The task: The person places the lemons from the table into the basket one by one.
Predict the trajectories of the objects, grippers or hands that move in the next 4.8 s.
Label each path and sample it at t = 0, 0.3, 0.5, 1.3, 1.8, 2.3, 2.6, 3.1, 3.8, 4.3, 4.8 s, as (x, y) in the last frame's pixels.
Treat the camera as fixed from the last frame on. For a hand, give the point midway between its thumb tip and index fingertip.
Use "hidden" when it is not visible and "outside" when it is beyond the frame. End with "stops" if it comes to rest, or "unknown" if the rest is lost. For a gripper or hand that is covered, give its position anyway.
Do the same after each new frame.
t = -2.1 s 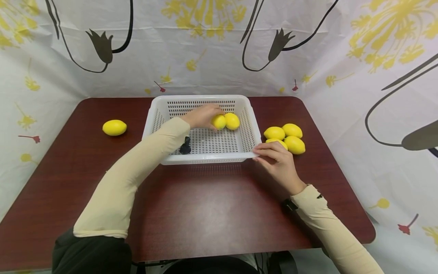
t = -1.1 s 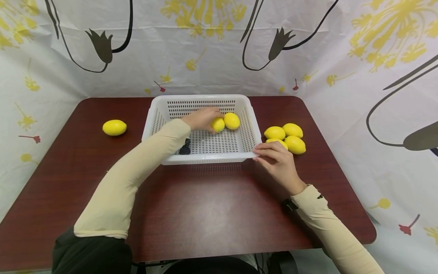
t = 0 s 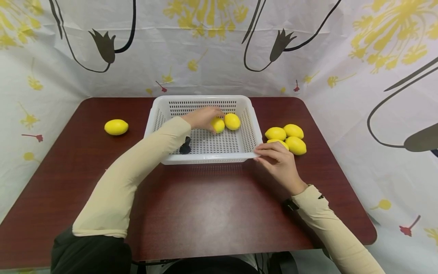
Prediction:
left hand: (225, 125) (225, 120) (226, 116) (226, 105) (220, 104) (209, 100) (201, 99) (185, 96) (164, 97) (148, 99) (134, 105)

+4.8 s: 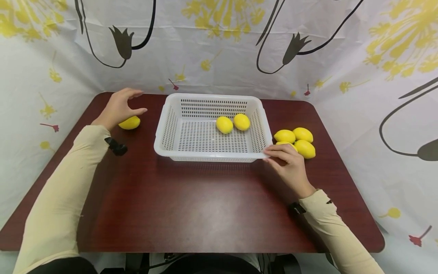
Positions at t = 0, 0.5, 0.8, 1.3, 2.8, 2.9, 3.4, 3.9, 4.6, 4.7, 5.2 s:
yellow lemon: (129, 122) (129, 122) (129, 122) (129, 122) (132, 124) (132, 124) (132, 125) (133, 120) (138, 104) (139, 102) (142, 96)
left hand: (148, 102) (140, 109) (137, 112) (136, 116) (140, 124) (139, 124) (139, 124) (141, 120) (147, 104) (148, 103) (152, 97)

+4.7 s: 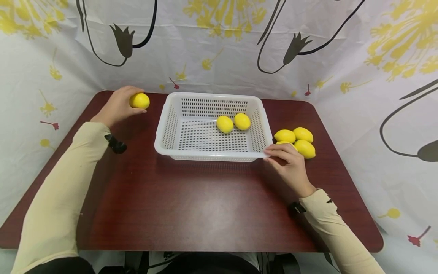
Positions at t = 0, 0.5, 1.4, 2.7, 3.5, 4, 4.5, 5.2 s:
yellow lemon: (140, 101) (143, 95) (158, 90) (186, 84) (200, 89) (205, 93) (209, 98) (211, 106)
left hand: (148, 102) (153, 96) (167, 91) (195, 86) (209, 92) (214, 95) (217, 101) (219, 109)

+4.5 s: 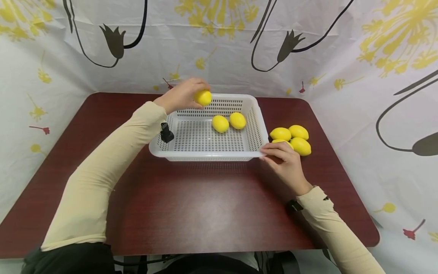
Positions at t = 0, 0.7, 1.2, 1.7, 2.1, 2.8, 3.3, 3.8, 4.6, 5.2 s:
yellow lemon: (203, 97) (205, 106) (207, 112) (208, 117) (209, 121) stops
left hand: (211, 100) (213, 109) (215, 115) (215, 120) (216, 122) (216, 125) stops

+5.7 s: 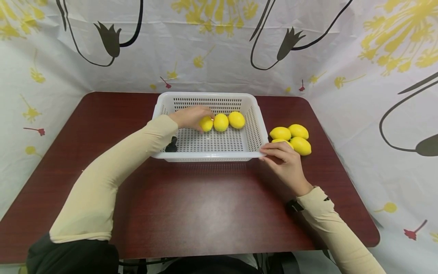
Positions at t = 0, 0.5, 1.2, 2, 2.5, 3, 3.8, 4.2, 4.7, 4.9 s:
left hand: (213, 126) (213, 126) (211, 117) (195, 105) (179, 103) (163, 111) (158, 135) (159, 142) (158, 146) (158, 148)

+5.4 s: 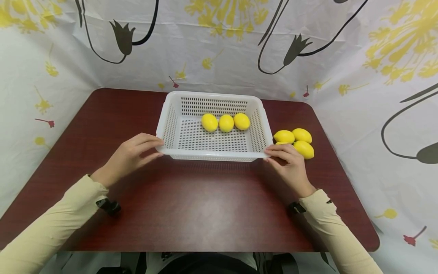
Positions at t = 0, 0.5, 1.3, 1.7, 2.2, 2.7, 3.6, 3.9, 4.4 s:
right hand: (269, 158) (270, 158) (271, 157) (283, 148) (292, 141) (295, 139) (290, 147) (289, 148) (285, 150)

